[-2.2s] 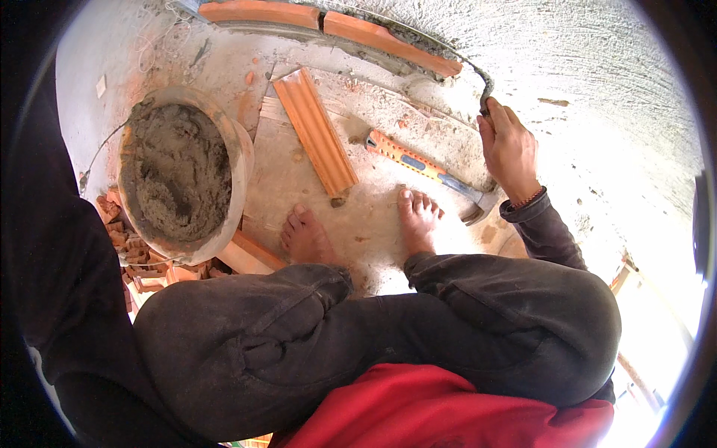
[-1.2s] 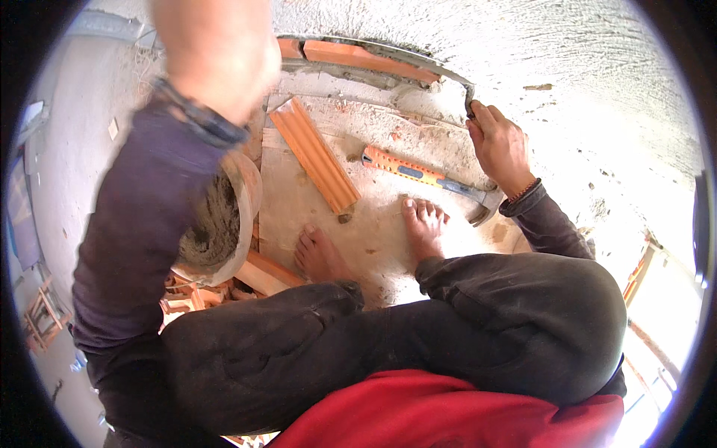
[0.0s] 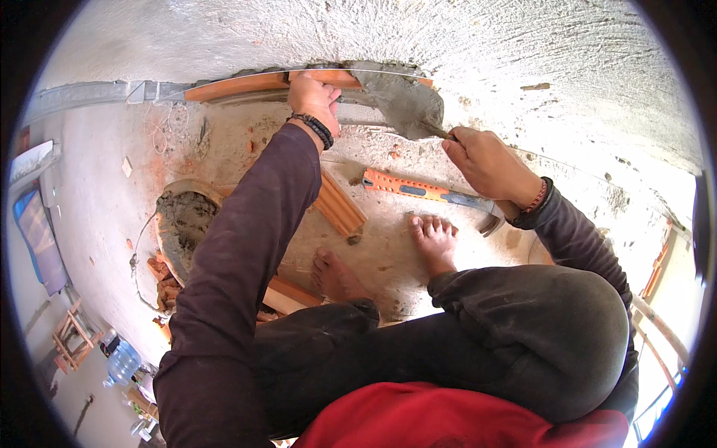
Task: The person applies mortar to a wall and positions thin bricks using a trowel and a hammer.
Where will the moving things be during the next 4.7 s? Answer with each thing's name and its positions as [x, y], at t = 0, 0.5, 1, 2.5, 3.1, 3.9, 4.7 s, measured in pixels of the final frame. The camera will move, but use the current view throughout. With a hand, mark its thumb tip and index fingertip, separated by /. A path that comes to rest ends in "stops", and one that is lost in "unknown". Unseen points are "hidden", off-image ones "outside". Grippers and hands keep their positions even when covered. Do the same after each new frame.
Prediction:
steel trowel with wooden handle: [417, 112] [453, 125] [449, 114] [359, 224] [359, 200] [368, 212] [365, 200]
left hand: [301, 72]/[323, 80] [300, 71]/[323, 79] [301, 71]/[322, 78] [316, 82]/[318, 79] [310, 76]/[321, 83] [300, 80]/[313, 88] [305, 71]/[313, 78]
right hand: [447, 143]/[458, 152] [486, 162]/[494, 172] [480, 155]/[489, 163] [382, 191]/[370, 194] [382, 169]/[377, 174] [395, 184]/[383, 188] [396, 167]/[381, 177]

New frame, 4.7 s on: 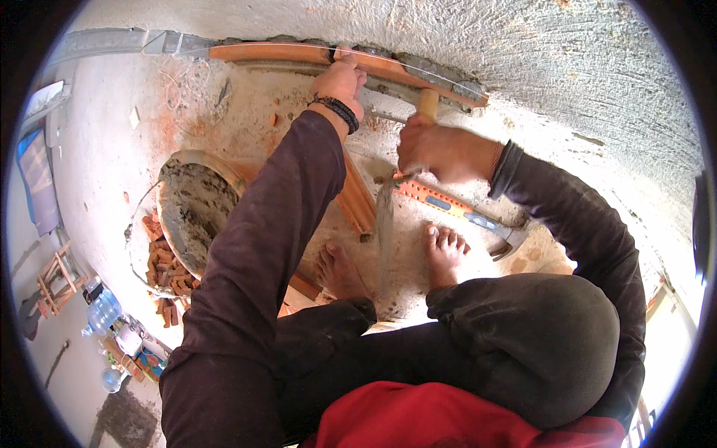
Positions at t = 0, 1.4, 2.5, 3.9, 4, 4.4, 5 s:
steel trowel with wooden handle: [387, 202] [426, 184] [470, 152] stops
thin ridged orange brick: [354, 193] [354, 193] [363, 171] [318, 66] [318, 59] [307, 58] [316, 48]
left hand: [348, 49]/[354, 58] [335, 112]/[309, 105] [319, 126]/[362, 117] [293, 46]/[304, 41] [294, 41]/[304, 37] [295, 34]/[306, 32] [302, 25]/[306, 35]
right hand: [425, 175]/[408, 181] [479, 192]/[476, 181] [494, 193]/[497, 167] [425, 138]/[428, 113] [432, 134]/[435, 110] [395, 74]/[386, 42] [389, 50]/[388, 42]

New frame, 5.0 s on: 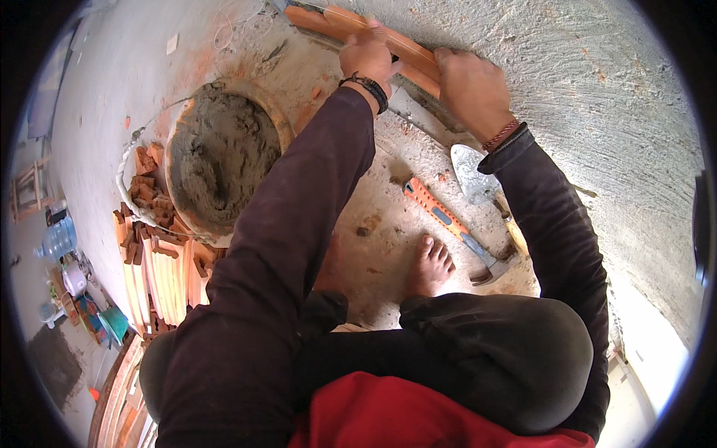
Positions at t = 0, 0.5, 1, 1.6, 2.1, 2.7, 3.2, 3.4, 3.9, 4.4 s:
left hand: [376, 21]/[370, 32] [328, 18]/[321, 11] [317, 24]/[315, 13] stops
right hand: [445, 70]/[446, 63] [443, 70]/[442, 62] [455, 108]/[459, 87] [437, 116]/[451, 88] [438, 117]/[445, 94] [437, 121]/[446, 94] [436, 122]/[449, 92] [435, 123]/[447, 93] [436, 122]/[449, 91] [436, 119]/[438, 102]

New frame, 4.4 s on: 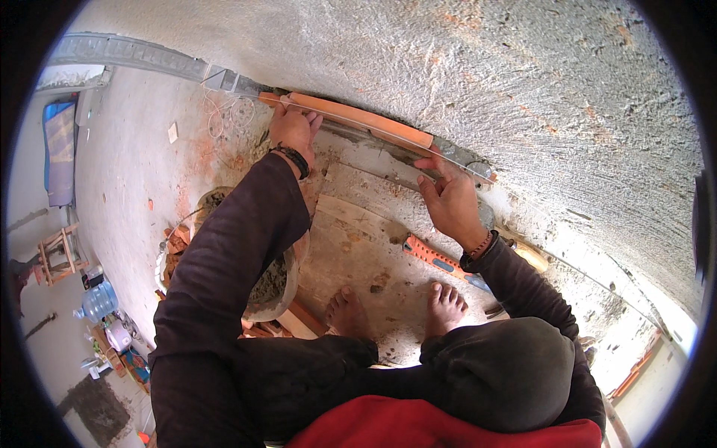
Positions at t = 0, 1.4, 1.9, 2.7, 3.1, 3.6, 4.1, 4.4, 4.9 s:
steel trowel with wooden handle: [486, 218] [486, 218] [486, 218] [486, 218] [486, 218] [486, 218] [484, 214] [475, 233] [466, 210]
thin ridged orange brick: [363, 118] [359, 119] [342, 132] [360, 201] [357, 215] [345, 219] [345, 210] stops
left hand: [294, 100]/[296, 94] [293, 107]/[291, 98] [297, 99]/[307, 100] [330, 157]/[326, 160] [331, 175]/[324, 171] [333, 150]/[331, 151] [288, 89]/[281, 91] [291, 85]/[281, 88] [300, 80]/[289, 92]
right hand: [422, 178]/[422, 159] [427, 188]/[433, 150] [426, 172]/[435, 142] [408, 237]/[411, 226] [411, 250]/[411, 236] [518, 245]/[522, 230] [527, 252]/[527, 236] [522, 271]/[524, 256] [510, 282]/[510, 248]

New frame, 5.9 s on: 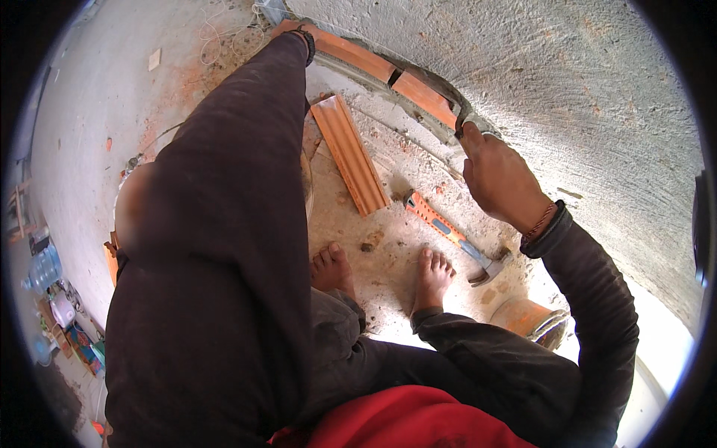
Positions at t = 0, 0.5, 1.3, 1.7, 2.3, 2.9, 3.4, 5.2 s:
steel trowel with wooden handle: [451, 95] [457, 93] [452, 94] [467, 121] [468, 188] [370, 149] [245, 192] [253, 196]
left hand: [316, 26]/[300, 35] [314, 32]/[296, 34] [303, 39]/[292, 37] [319, 27]/[310, 34] [344, 47]/[336, 53] unknown
right hand: [477, 162]/[476, 132] [487, 153]/[479, 126] [484, 159]/[477, 132] [483, 191]/[480, 158] [483, 259]/[486, 236] [476, 204]/[476, 180] [242, 174]/[244, 162] [299, 224]/[310, 201]

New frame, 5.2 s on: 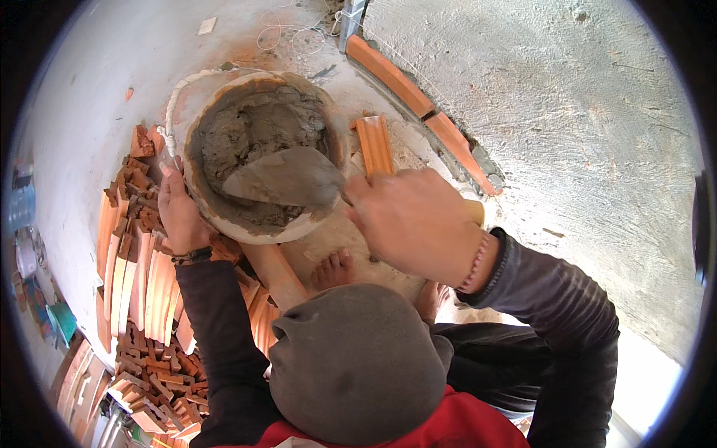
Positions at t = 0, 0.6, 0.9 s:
right hand: [354, 212]/[366, 196] [332, 175]/[353, 167] [352, 185]/[382, 181]

